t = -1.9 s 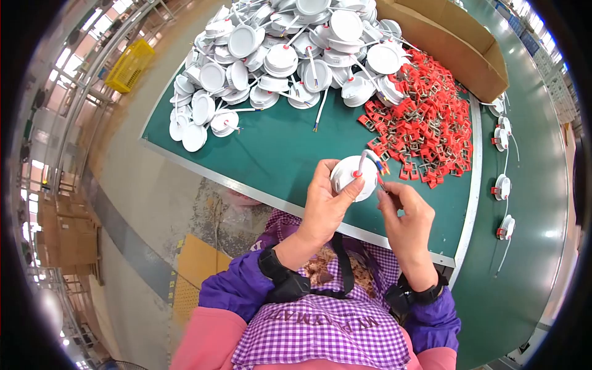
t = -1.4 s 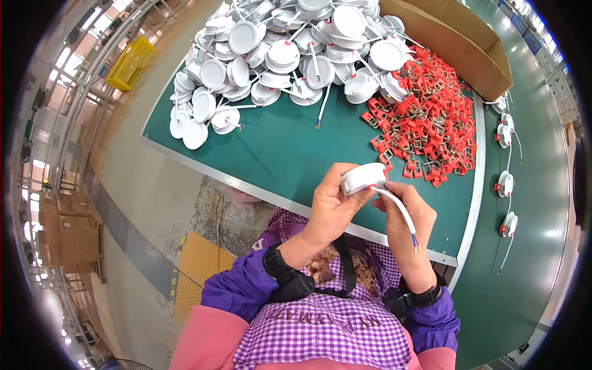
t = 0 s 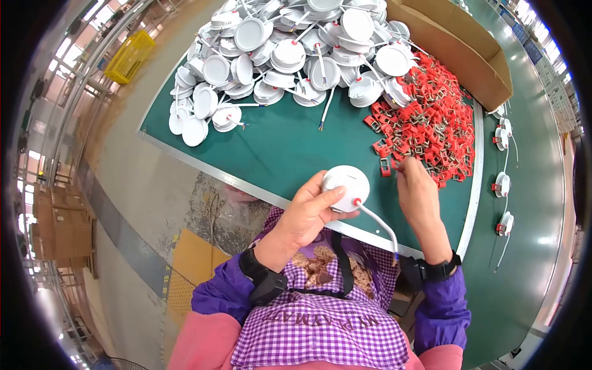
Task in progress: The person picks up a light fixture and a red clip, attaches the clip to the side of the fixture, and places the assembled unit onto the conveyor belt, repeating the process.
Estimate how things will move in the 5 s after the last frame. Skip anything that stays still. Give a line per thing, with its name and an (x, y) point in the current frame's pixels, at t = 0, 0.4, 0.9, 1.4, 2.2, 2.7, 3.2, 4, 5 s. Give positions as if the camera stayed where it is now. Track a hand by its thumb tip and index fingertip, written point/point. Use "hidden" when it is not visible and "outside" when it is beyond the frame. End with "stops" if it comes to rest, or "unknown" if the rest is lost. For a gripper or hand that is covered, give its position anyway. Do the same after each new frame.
white round light fixture with cable: (346, 188) (364, 190) (372, 191) (374, 195) (487, 213) (503, 201) stops
white round light fixture with cable: (205, 102) (205, 102) (205, 102) (205, 102) (205, 102) (212, 103) (248, 143) (306, 169) (374, 184)
white round light fixture with cable: (227, 117) (227, 117) (227, 117) (227, 117) (236, 118) (241, 118) (296, 140) stops
red spring clip: hidden hidden hidden hidden (473, 209) (484, 201) (498, 191) stops
red spring clip: (399, 166) (387, 185) (391, 185) (395, 187) hidden hidden hidden hidden hidden
red spring clip: hidden hidden hidden hidden hidden hidden (382, 155) (401, 167) (392, 183)
left hand: (343, 191)/(346, 171) (369, 202)/(366, 185) (374, 204)/(373, 185) (376, 212)/(379, 193) (249, 132)/(247, 107) (245, 117)/(247, 106) (298, 148)/(295, 120) (301, 165)/(301, 147) (377, 194)/(374, 177)
right hand: (401, 174)/(402, 169) (393, 195)/(396, 188) (391, 201)/(395, 196) (396, 205)/(401, 201) (496, 220)/(498, 211) (477, 200)/(481, 193) (380, 170)/(385, 160) (406, 166)/(409, 165) (390, 197)/(393, 193)

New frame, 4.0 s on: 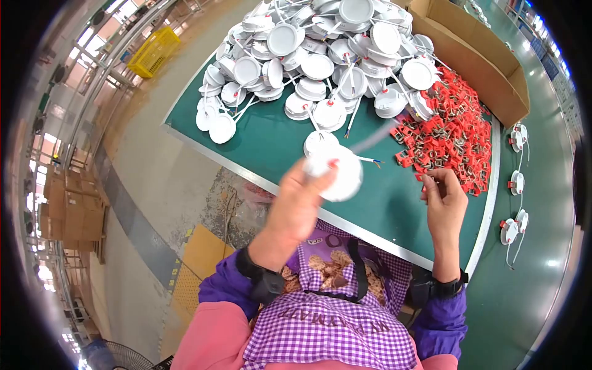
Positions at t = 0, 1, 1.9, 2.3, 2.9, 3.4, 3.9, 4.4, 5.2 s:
white round light fixture with cable: (335, 173) (396, 192) (385, 210) (387, 202) (395, 213) (412, 210) (418, 210) (417, 213) (502, 238)
red spring clip: (422, 178) (412, 192) (405, 206) hidden hidden hidden hidden hidden (490, 235)
red spring clip: hidden hidden hidden (428, 185) (431, 191) (434, 215) (433, 207) (435, 208) hidden
left hand: (330, 168)/(331, 152) (398, 202)/(396, 185) (388, 218)/(386, 204) (387, 214)/(388, 196) (401, 221)/(402, 204) (418, 215)/(414, 197) (423, 220)/(423, 199) (422, 223)/(425, 201) (337, 166)/(330, 156)
right hand: (426, 177)/(429, 176) (409, 206)/(413, 202) (399, 218)/(407, 202) (431, 182)/(437, 170) (437, 190)/(438, 185) (437, 220)/(439, 213) (438, 226)/(437, 215) (436, 222)/(443, 206) (512, 240)/(513, 234)

